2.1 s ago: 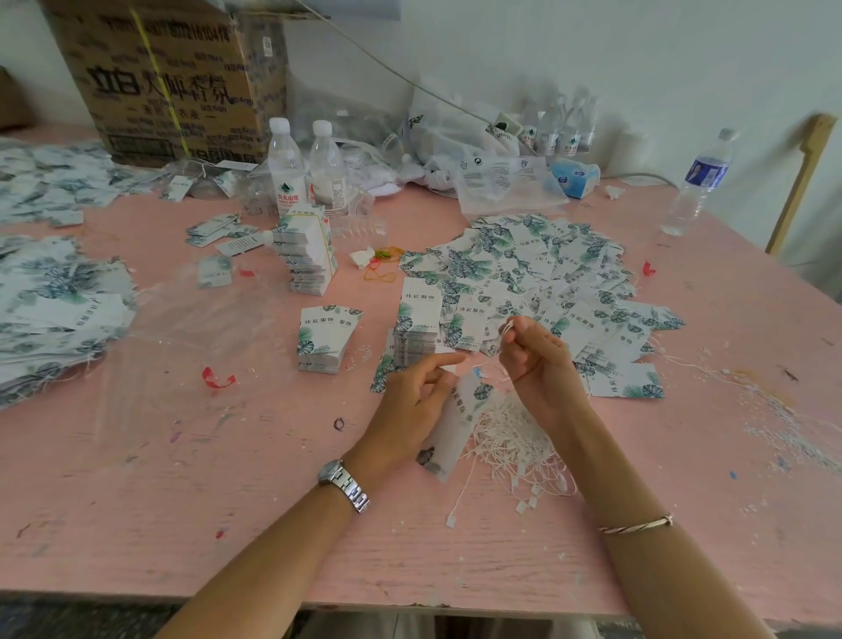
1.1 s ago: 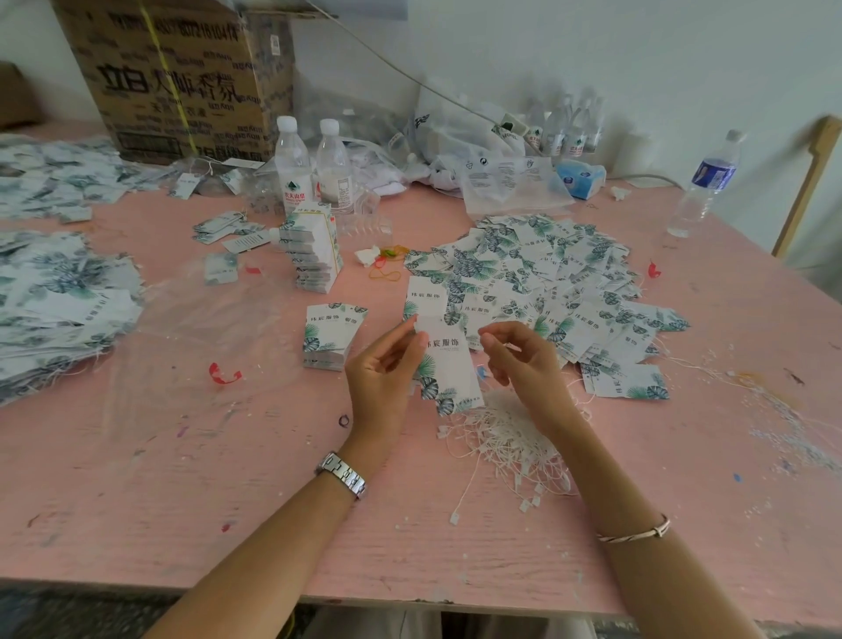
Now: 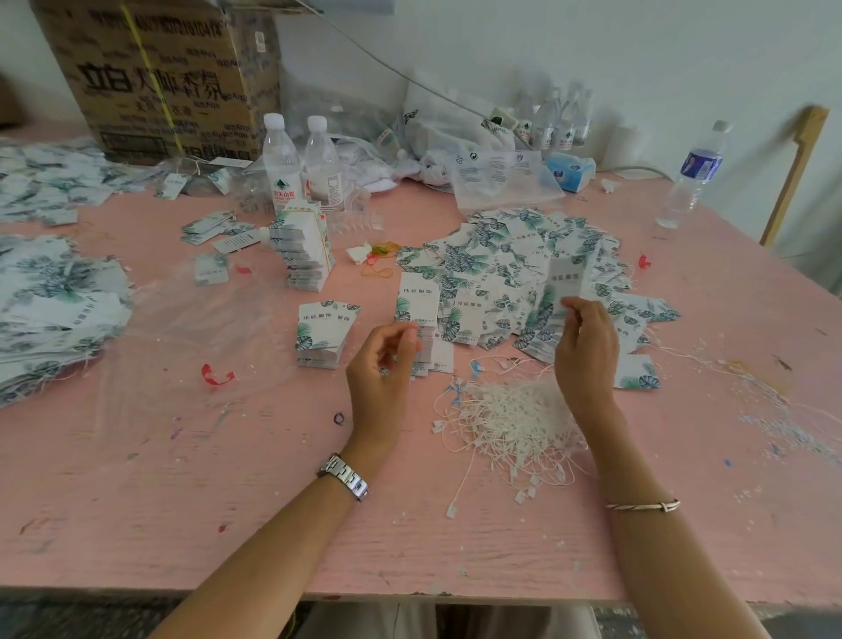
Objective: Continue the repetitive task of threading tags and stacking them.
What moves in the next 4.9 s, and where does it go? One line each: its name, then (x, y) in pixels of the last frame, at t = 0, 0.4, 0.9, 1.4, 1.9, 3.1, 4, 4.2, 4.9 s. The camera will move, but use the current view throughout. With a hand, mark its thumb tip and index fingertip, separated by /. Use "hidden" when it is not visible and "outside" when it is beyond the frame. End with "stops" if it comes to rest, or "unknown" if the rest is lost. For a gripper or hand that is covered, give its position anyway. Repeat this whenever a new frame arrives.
leaf-print paper tags on a string: (566, 285) (568, 318) (566, 320) stops
white tag string: hidden hidden hidden (487, 342) (444, 355) (524, 332) (462, 363) (463, 364) (465, 357)
left hand: (410, 334)/(416, 326) (444, 367)/(437, 378) (451, 384)/(443, 392) (439, 367)/(432, 371) (438, 356)/(442, 361) (474, 384)/(475, 377) (456, 359)/(463, 352) (460, 360)/(461, 360) (399, 330)/(399, 301)
right hand: (574, 312)/(569, 302) (570, 324)/(571, 330) (551, 317)/(547, 309) (492, 331)/(487, 348) (445, 358)/(446, 352) (545, 305)/(540, 302) (462, 368)/(463, 376) (460, 369)/(465, 377) (459, 360)/(468, 363)

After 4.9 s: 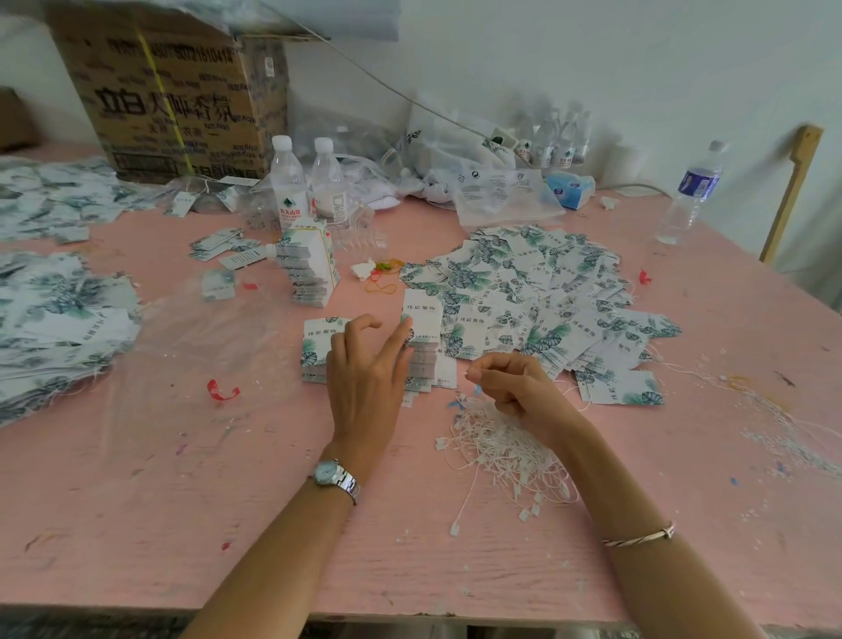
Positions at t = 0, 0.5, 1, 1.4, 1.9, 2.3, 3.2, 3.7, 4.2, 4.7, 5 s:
leaf-print paper tag: (422, 316) (422, 322) (465, 350) (467, 354) (447, 376) (442, 381) (458, 404) (447, 404) (441, 389) (444, 404) (445, 408)
white tag string: (468, 373) (472, 369) (490, 342) (484, 345) (463, 366) (463, 363) (465, 353) (459, 361) stops
left hand: (403, 346)/(403, 317) (398, 343)/(402, 331) (448, 362)/(446, 364) (446, 369)/(451, 367) (429, 354)/(428, 333) (432, 350)/(422, 329) (456, 363)/(450, 354) (449, 368)/(446, 363) (450, 365)/(445, 362) (450, 365)/(442, 364) (433, 357)/(426, 350)
right hand: (462, 377)/(471, 379) (470, 370)/(476, 375) (488, 345)/(496, 347) (487, 348)/(486, 347) (463, 365)/(463, 371) (465, 360)/(465, 366) (471, 367)/(462, 360) (463, 364)/(454, 366) (461, 366)/(454, 352) (461, 364)/(456, 362) (463, 364)/(459, 370)

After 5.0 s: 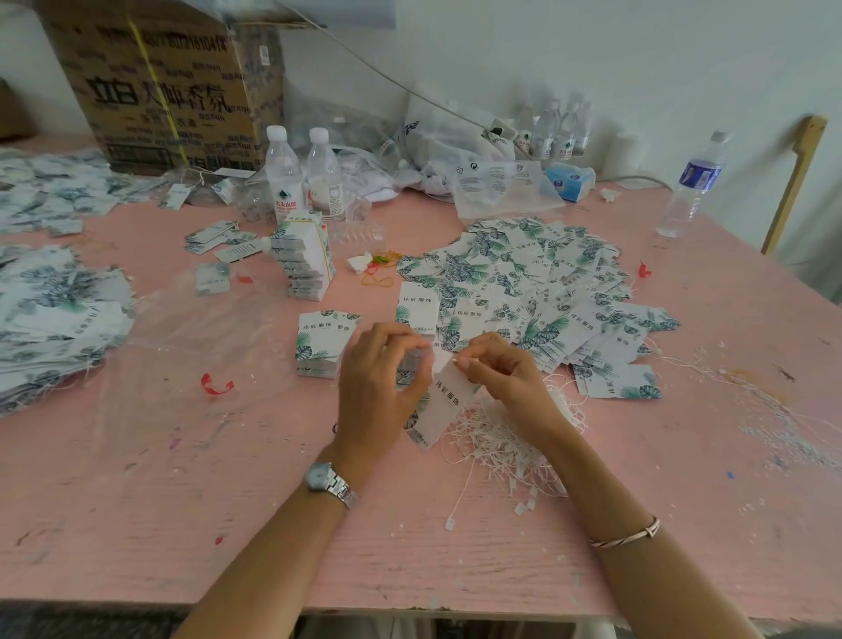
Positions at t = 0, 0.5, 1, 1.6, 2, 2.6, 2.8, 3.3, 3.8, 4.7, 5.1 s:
leaf-print paper tag: (320, 335) (321, 336) (296, 319) (417, 352) (441, 373) (445, 376) (446, 378) (453, 386) (448, 403) (432, 408) (432, 409)
white tag string: (455, 358) (466, 355) (464, 354) (463, 355) (474, 354) hidden hidden hidden (454, 362) (458, 354) (456, 353)
left hand: (428, 350)/(422, 344) (311, 335)/(281, 336) (280, 320)/(283, 334) (402, 344)/(397, 358) (429, 367)/(420, 382) (431, 369)/(423, 385) (432, 369)/(423, 385) (448, 376)/(430, 359) (446, 364)/(441, 357) (427, 353)/(428, 356) (435, 366)/(443, 353)
right hand: (459, 358)/(455, 363) (469, 355)/(469, 363) (466, 357)/(469, 364) (465, 355)/(468, 364) (467, 351)/(460, 350) (472, 355)/(464, 353) (474, 355)/(464, 352) (467, 368)/(463, 369) (458, 366)/(455, 366) (490, 348)/(486, 330) (481, 350)/(474, 333)

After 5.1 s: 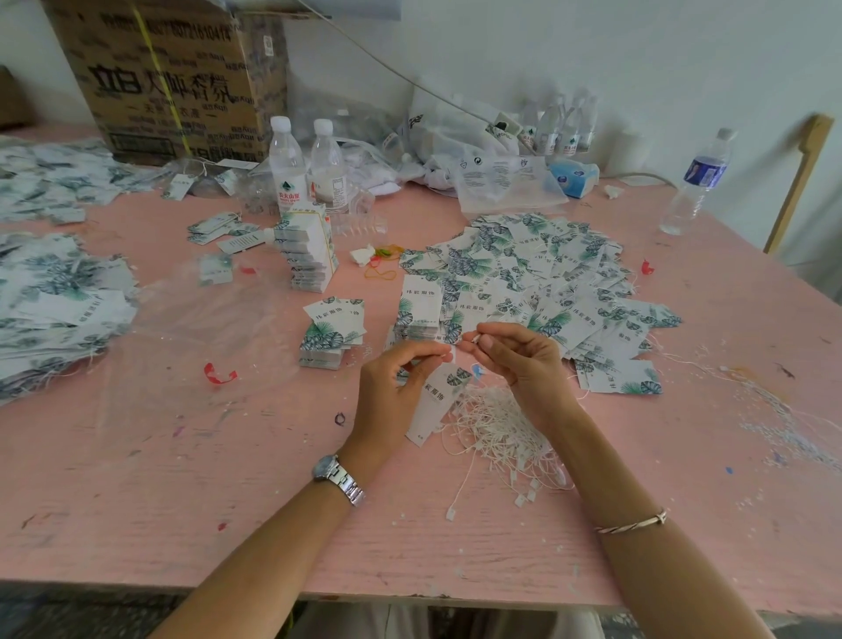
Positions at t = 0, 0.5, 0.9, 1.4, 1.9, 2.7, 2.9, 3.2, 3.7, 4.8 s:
white tag string: (459, 345) (458, 350) (459, 354) (460, 363) (458, 363) (456, 366) (457, 367) (456, 373) (455, 375) (479, 359)
left hand: (437, 358)/(446, 345) (443, 362)/(443, 354) (445, 361)/(444, 356) (453, 367)/(452, 362) (454, 369)/(455, 365) (457, 367)/(458, 369) (457, 372)/(453, 371) (458, 375)/(452, 373) (463, 379)/(453, 376) (438, 363)/(452, 367)
right hand: (484, 343)/(477, 326) (475, 347)/(465, 334) (473, 348)/(460, 342) (463, 354)/(460, 362) (460, 351)/(463, 363) (455, 354)/(461, 368) (457, 360)/(463, 374) (456, 365)/(460, 378) (453, 368)/(460, 383) (495, 325)/(506, 348)

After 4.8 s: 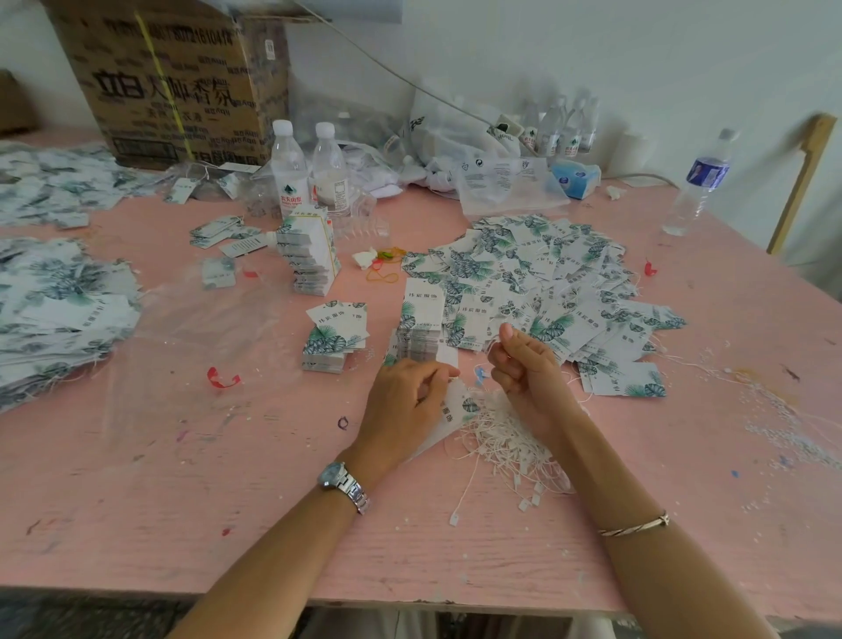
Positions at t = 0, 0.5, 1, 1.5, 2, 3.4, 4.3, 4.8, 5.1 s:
leaf-print paper tag: (443, 416) (452, 400) (430, 357) (457, 322) (567, 329) stops
leaf-print paper tag: (442, 414) (452, 396) (428, 353) (456, 319) (567, 328) stops
white tag string: (483, 362) (498, 338) hidden hidden hidden hidden hidden hidden hidden
white tag string: hidden hidden hidden hidden hidden (503, 336) (452, 361) (454, 366) (459, 360)
left hand: (441, 366)/(455, 370) (443, 361)/(447, 344) (400, 333)/(395, 324) (409, 336)/(400, 327) (459, 388)/(462, 382) (466, 383)/(461, 390) (450, 362)/(439, 375) (424, 341)/(413, 333) (415, 338)/(413, 302)
right hand: (499, 328)/(510, 351) (510, 322)/(505, 336) (460, 352)/(454, 343) (488, 338)/(481, 330) (587, 333)/(594, 319) (507, 321)/(500, 335) (462, 353)/(454, 358) (456, 363)/(457, 370) (462, 358)/(463, 366)

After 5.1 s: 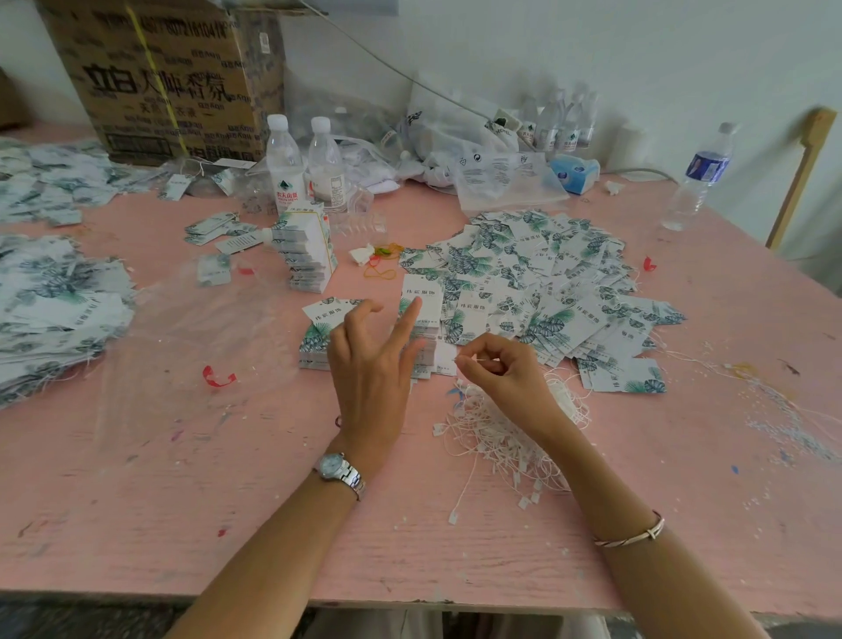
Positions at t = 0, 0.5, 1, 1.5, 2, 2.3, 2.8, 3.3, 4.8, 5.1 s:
leaf-print paper tag: (421, 300) (416, 309) (472, 349) (458, 376) (455, 387) (459, 392) (450, 401) (443, 403) (461, 403) (460, 403)
white tag string: (458, 357) (459, 354) (488, 329) (469, 352) (476, 344) (471, 342) (458, 348) (448, 346) (471, 350) (470, 348)
left hand: (413, 335)/(410, 299) (404, 330)/(405, 317) (466, 373)/(464, 373) (438, 350)/(419, 314) (444, 357)/(442, 340) (451, 361)/(449, 344) (452, 359)/(448, 346) (443, 353)/(436, 353) (348, 353)/(336, 331) (347, 345)/(337, 333)
right hand: (460, 355)/(461, 364) (461, 353)/(462, 363) (492, 327)/(489, 332) (471, 349)/(469, 354) (476, 344)/(471, 347) (473, 345)/(466, 342) (472, 363)/(459, 354) (469, 343)/(449, 343) (469, 348)/(472, 358) (470, 348)/(473, 357)

